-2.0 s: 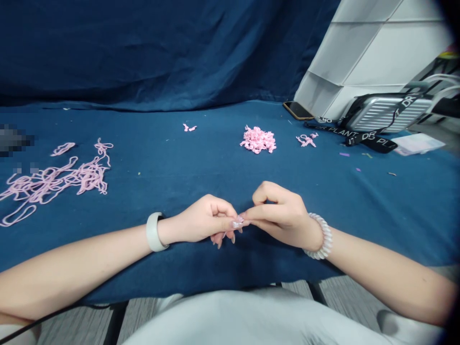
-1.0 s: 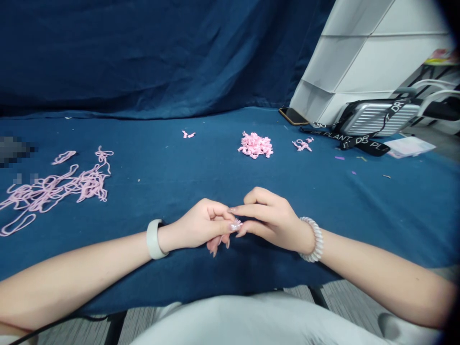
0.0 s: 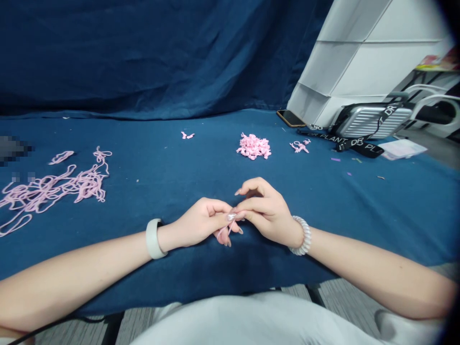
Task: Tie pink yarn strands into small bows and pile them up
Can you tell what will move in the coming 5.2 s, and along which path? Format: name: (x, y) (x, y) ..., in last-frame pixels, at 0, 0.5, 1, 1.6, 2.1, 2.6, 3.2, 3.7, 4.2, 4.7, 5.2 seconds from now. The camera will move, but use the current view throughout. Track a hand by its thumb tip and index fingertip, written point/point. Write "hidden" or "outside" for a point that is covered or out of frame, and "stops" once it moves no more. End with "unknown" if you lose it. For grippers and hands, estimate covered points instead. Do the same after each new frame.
short pink yarn strand: (228, 224) (234, 214) (234, 212) (235, 215) (236, 213) (235, 214) (234, 215) (225, 201) (228, 189) (226, 183) (228, 181)
left hand: (240, 215)/(238, 229) (242, 221)/(231, 227) (240, 219)/(227, 228) (241, 222)/(230, 230) (240, 219)/(229, 230) (241, 220)/(230, 230) (241, 217)/(231, 227) (231, 207)/(223, 214) (232, 194)/(224, 198) (231, 186)/(225, 190) (230, 186)/(224, 191)
right hand: (239, 210)/(234, 214) (235, 211)/(233, 214) (238, 197)/(239, 210) (229, 213)/(244, 223) (240, 187)/(248, 211) (230, 203)/(241, 217) (231, 205)/(239, 217) (221, 191)/(233, 207) (219, 180)/(232, 192) (221, 175)/(232, 187) (229, 163)/(232, 178)

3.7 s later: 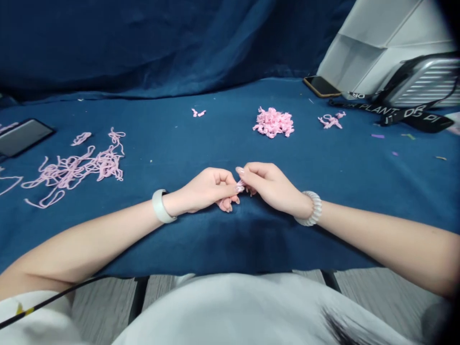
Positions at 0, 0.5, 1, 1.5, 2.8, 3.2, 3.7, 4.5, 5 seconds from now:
short pink yarn strand: (240, 183) (243, 170) (240, 163) (243, 161) (243, 177) (240, 182) (242, 182) (245, 167) (244, 164)
left hand: (246, 189)/(237, 196) (248, 176)/(239, 179) (246, 167)/(239, 171) (245, 167)/(238, 172) (251, 176)/(242, 187) (249, 180)/(249, 181) (252, 181)/(246, 183) (243, 181)/(248, 179) (243, 173)/(246, 174)
right hand: (235, 172)/(248, 189) (233, 159)/(247, 173) (236, 154)/(247, 168) (244, 141)/(247, 158) (244, 175)/(248, 184) (245, 167)/(250, 177) (248, 164)/(251, 174) (250, 151)/(255, 164) (253, 146)/(256, 159)

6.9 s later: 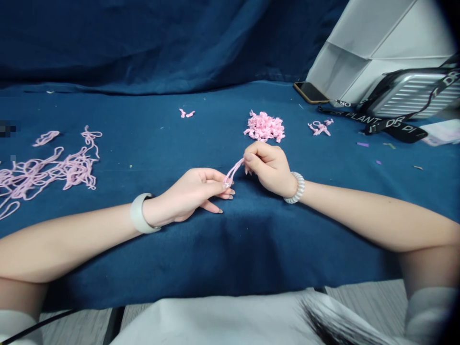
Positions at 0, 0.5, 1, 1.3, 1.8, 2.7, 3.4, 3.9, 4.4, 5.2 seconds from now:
left hand: (233, 185)/(232, 185) (230, 182)/(230, 187) (227, 181)/(227, 183) (226, 181)/(226, 181) (227, 179)/(224, 180) (227, 179)/(225, 181) (222, 180)/(225, 168) (239, 174)/(240, 171) (232, 181)/(237, 181) (218, 178)/(220, 185)
right hand: (245, 155)/(246, 167) (245, 150)/(249, 164) (246, 146)/(250, 162) (245, 145)/(250, 161) (246, 145)/(248, 161) (244, 143)/(247, 162) (242, 145)/(250, 163) (239, 154)/(244, 169) (237, 156)/(244, 170) (235, 157)/(244, 174)

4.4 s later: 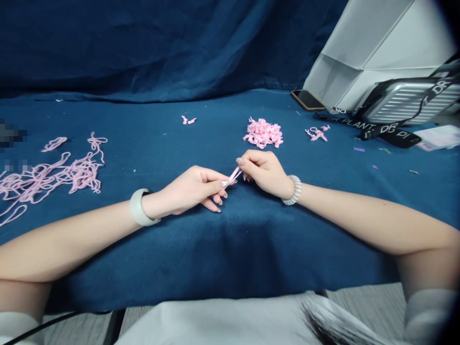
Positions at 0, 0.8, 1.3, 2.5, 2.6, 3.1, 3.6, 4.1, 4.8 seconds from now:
short pink yarn strand: (234, 175) (228, 175) (226, 175) (223, 194) (221, 194) (221, 187) (223, 176) stops
left hand: (231, 185)/(237, 185) (218, 182)/(220, 189) (216, 181)/(219, 189) (225, 201)/(221, 212) (224, 200)/(221, 211) (214, 197)/(220, 204) (223, 175)/(223, 185) (223, 168)/(227, 179) (228, 173)/(230, 167)
right hand: (236, 161)/(244, 174) (234, 162)/(243, 178) (232, 165)/(238, 174) (223, 202)/(220, 193) (222, 198)/(222, 195) (225, 188)/(225, 191) (227, 181)/(224, 185) stops

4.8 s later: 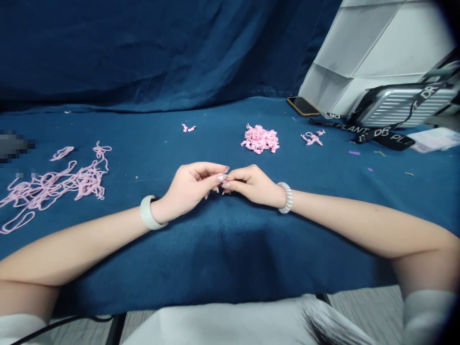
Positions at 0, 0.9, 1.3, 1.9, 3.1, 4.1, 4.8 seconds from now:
short pink yarn strand: (224, 179) (223, 174) (225, 179) (224, 185) (226, 192) (221, 181) (222, 179)
left hand: (226, 178)/(228, 172) (224, 177)/(216, 178) (225, 179)/(223, 182) (229, 185)/(227, 185) (233, 193)/(228, 192) (225, 178)/(219, 181) (225, 176)/(218, 178)
right hand: (223, 186)/(223, 193) (224, 184)/(227, 191) (224, 180)/(230, 189) (226, 179)/(230, 185) stops

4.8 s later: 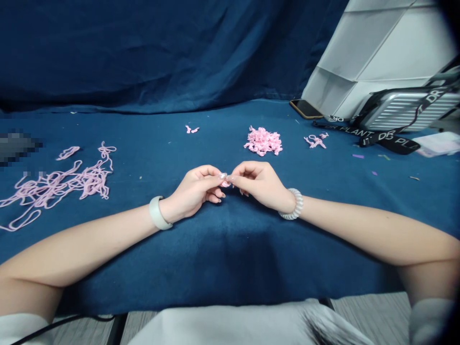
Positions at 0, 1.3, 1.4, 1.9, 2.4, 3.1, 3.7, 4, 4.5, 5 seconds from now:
short pink yarn strand: (225, 180) (224, 183) (224, 183) (227, 187) (227, 188) (227, 188) (229, 194) (231, 199) (233, 199) (227, 186)
right hand: (227, 179)/(232, 184) (231, 181)/(230, 184) (230, 183)/(232, 184) (230, 189)/(232, 187) (232, 189)/(231, 190) (233, 188)/(231, 190) (235, 195)/(233, 199) (234, 202)/(236, 207) (237, 197)/(240, 204) (229, 187)/(232, 192)

